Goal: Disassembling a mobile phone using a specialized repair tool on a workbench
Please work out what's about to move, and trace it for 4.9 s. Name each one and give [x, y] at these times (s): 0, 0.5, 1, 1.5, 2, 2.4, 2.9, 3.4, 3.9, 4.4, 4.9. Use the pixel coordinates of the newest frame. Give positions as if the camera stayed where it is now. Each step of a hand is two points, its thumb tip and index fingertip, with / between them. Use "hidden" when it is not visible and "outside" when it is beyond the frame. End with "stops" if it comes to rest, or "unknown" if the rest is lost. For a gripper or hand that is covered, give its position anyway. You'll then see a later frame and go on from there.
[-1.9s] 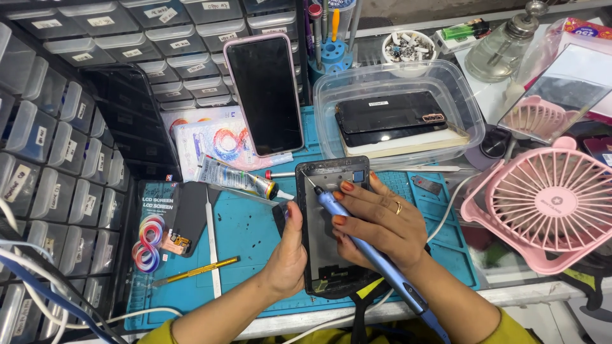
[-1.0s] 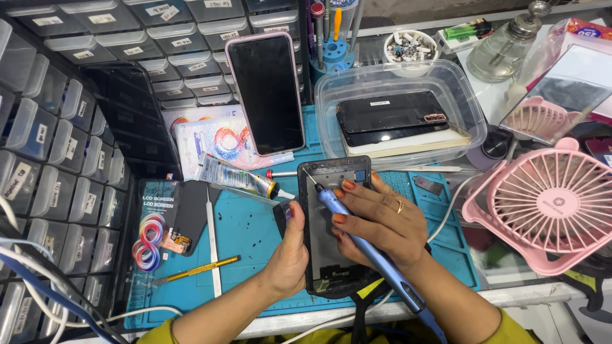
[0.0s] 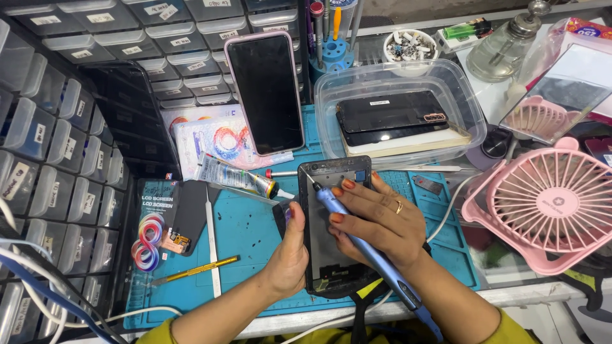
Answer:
blue electric rotary pen tool: [369, 252] [369, 252] [372, 252] [370, 252] [377, 251] [423, 220] [357, 242] [387, 250] [363, 264] stops
left hand: [291, 205]/[350, 198] [291, 205]/[349, 197] [291, 205]/[352, 202] [291, 204]/[349, 199] [295, 203]/[352, 202] [314, 208]/[365, 212] [292, 210]/[335, 203] [288, 209]/[325, 196] [288, 211]/[319, 200] [289, 211]/[325, 205] [288, 210]/[328, 205]
right hand: [332, 227]/[335, 218] [332, 225]/[335, 218] [337, 226]/[339, 218] [334, 227]/[337, 217] [345, 241]/[351, 215] [402, 205]/[424, 171] [322, 234]/[324, 219] [362, 252]/[374, 223] [335, 250]/[347, 236] stops

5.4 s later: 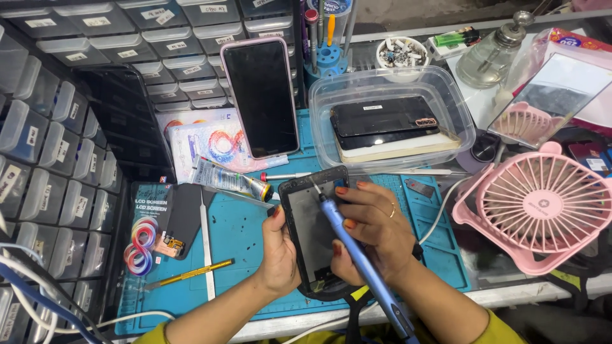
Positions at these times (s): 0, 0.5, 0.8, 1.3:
blue electric rotary pen tool: [361, 263] [352, 261] [347, 262] [342, 261]
right hand: [336, 242]/[351, 233] [326, 240]/[342, 230] [321, 237]/[335, 230] [320, 236]/[332, 226]

